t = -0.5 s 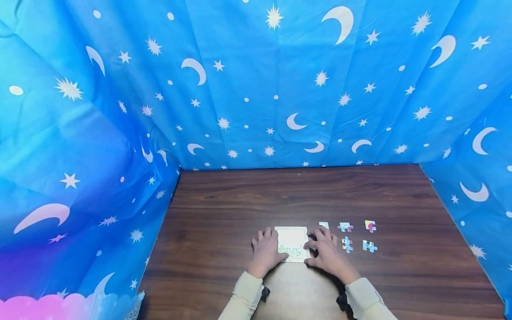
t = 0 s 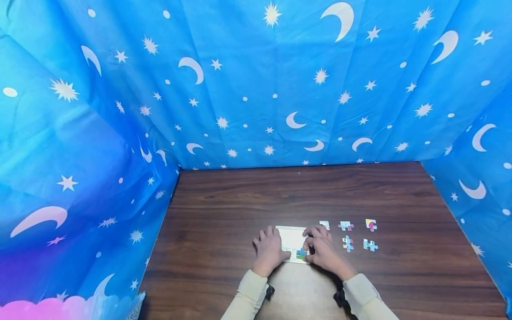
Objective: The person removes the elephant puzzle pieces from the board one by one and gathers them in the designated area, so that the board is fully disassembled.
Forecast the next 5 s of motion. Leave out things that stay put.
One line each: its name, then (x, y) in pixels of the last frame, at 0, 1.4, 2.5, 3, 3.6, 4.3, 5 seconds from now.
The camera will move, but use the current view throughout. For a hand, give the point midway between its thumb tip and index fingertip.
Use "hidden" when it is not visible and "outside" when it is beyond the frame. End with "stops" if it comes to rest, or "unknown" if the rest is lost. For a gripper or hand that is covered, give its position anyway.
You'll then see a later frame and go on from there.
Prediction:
green and blue corner puzzle piece: (302, 254) (328, 259) hidden hidden hidden hidden (332, 262)
blue and green edge puzzle piece: (293, 255) (293, 255) (293, 255) (293, 255) (292, 252) (312, 252) (352, 265)
right hand: (308, 254) (336, 256) (308, 250) (297, 252) (300, 254) (320, 254) (361, 268)

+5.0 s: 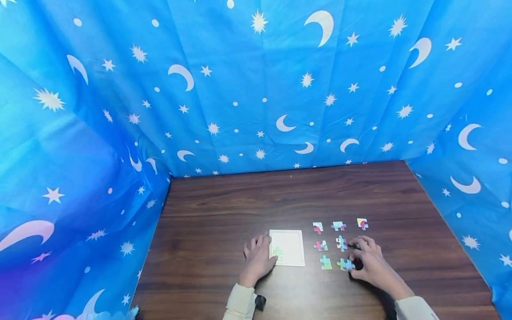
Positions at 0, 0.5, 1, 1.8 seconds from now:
right hand: (355, 266) (333, 253) (288, 249) (283, 256)

